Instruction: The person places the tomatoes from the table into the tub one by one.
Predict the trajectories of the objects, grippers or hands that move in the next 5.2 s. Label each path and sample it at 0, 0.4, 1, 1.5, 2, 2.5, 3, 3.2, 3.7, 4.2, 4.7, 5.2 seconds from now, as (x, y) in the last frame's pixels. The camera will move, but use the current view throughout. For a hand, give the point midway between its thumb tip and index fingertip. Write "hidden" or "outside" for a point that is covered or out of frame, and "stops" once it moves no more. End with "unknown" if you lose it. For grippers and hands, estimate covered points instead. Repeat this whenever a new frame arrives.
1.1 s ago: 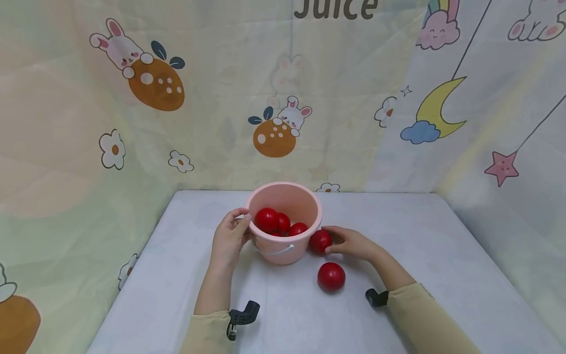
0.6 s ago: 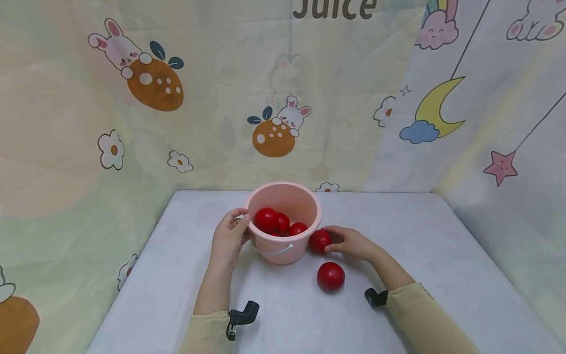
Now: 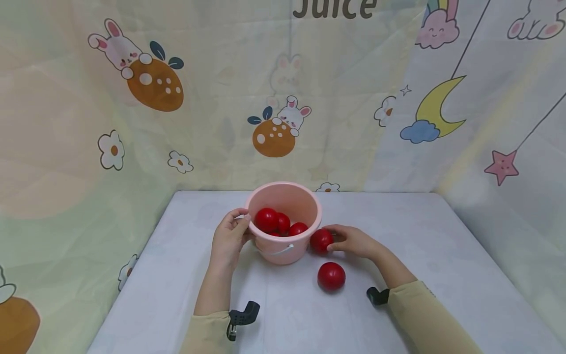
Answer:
red tomato: (321, 241) (327, 233) (334, 196) (307, 183) (278, 191) (267, 205) (267, 207) (280, 231) stops
right hand: (325, 241) (331, 232) (339, 194) (313, 182) (286, 189) (279, 203) (276, 204) (274, 203) (273, 198) (296, 189) (339, 212) (337, 258)

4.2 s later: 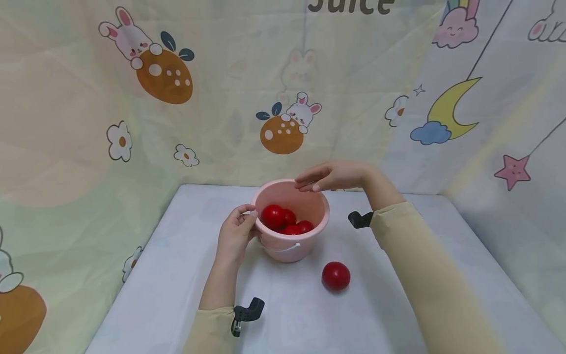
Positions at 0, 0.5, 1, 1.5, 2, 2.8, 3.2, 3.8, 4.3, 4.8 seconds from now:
red tomato: (335, 276) (335, 276) (335, 276) (335, 276) (336, 275) (338, 265) (345, 233) (346, 202) (321, 187) (296, 189)
right hand: (305, 187) (348, 212) (344, 258) (340, 271) (340, 274) (342, 263) (350, 231) (350, 200) (325, 183) (298, 185)

